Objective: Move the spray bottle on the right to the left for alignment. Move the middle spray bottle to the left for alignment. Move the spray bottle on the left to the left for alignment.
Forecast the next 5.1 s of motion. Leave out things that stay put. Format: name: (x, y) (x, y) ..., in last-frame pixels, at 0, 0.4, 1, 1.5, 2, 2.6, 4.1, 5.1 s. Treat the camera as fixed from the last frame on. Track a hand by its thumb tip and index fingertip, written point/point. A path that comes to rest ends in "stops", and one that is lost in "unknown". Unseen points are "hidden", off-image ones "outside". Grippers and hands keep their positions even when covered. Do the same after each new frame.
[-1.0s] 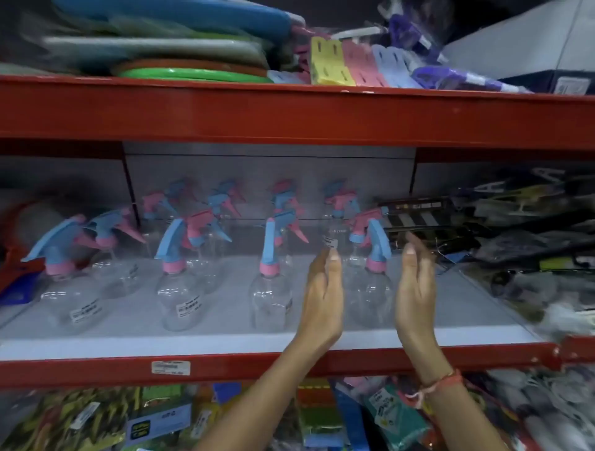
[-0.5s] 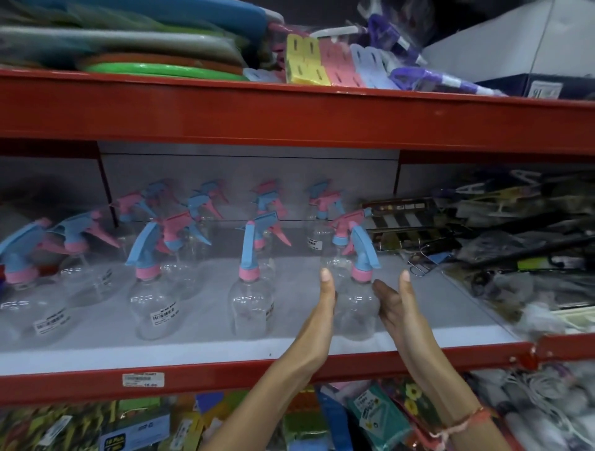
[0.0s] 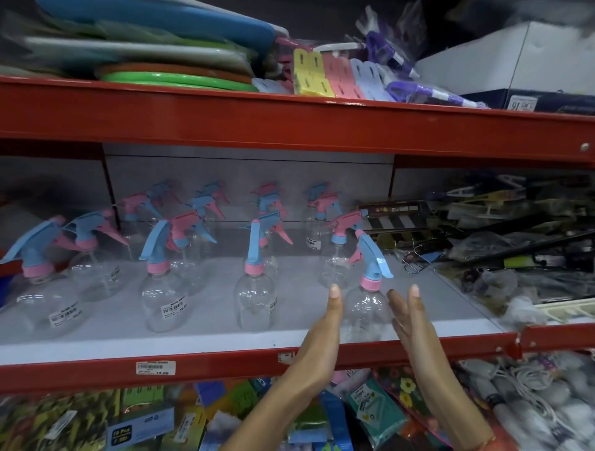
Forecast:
clear spray bottle with blue and pink trigger: (254, 283) (254, 283) (254, 294) (256, 298) stops
clear spray bottle with blue and pink trigger: (162, 282) (162, 282) (162, 282) (162, 282) (162, 282) (151, 298) (143, 305) (143, 305)
clear spray bottle with blue and pink trigger: (46, 285) (46, 285) (46, 285) (46, 285) (46, 285) (46, 285) (22, 301) (0, 310)
left hand: (339, 287)/(347, 294) (228, 287)/(248, 280) (214, 276)/(244, 284) (202, 296)/(232, 288) (91, 290)/(117, 278) (67, 295)/(140, 289) outside/(5, 303) outside
right hand: (412, 290)/(385, 286) (322, 287)/(307, 281) (280, 283)/(259, 292) (291, 297)/(285, 284) (177, 287)/(186, 276) (155, 294)/(164, 293) (15, 282)/(55, 293) (1, 290)/(25, 330)

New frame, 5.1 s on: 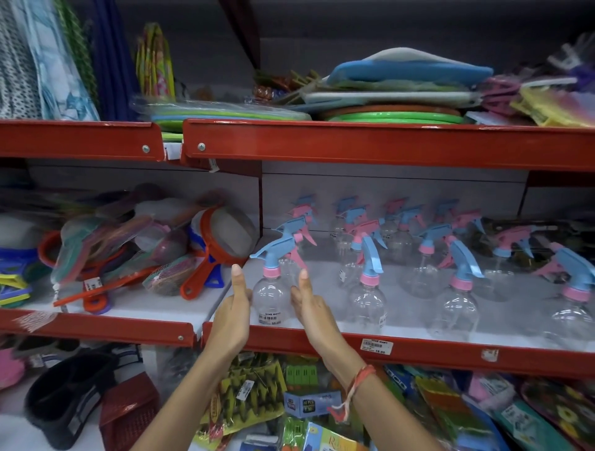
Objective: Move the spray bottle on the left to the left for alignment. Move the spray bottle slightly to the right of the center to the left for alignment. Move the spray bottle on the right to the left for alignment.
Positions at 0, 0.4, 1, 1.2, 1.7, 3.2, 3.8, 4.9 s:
clear spray bottle with blue and pink trigger: (458, 298) (458, 298) (458, 298) (458, 298) (458, 298) (471, 299) (480, 300) (480, 300)
left hand: (235, 268)/(268, 295) (234, 276)/(258, 286) (350, 294)/(364, 313) (360, 287)/(368, 302) (350, 271)/(362, 289) (471, 288)/(438, 293) (519, 313)/(523, 306) (593, 292)/(561, 294)
right hand: (301, 269)/(282, 303) (314, 283)/(302, 298) (398, 273)/(376, 280) (396, 273)/(373, 284) (409, 284)/(379, 297) (527, 290)/(472, 299) outside outside/(585, 308)

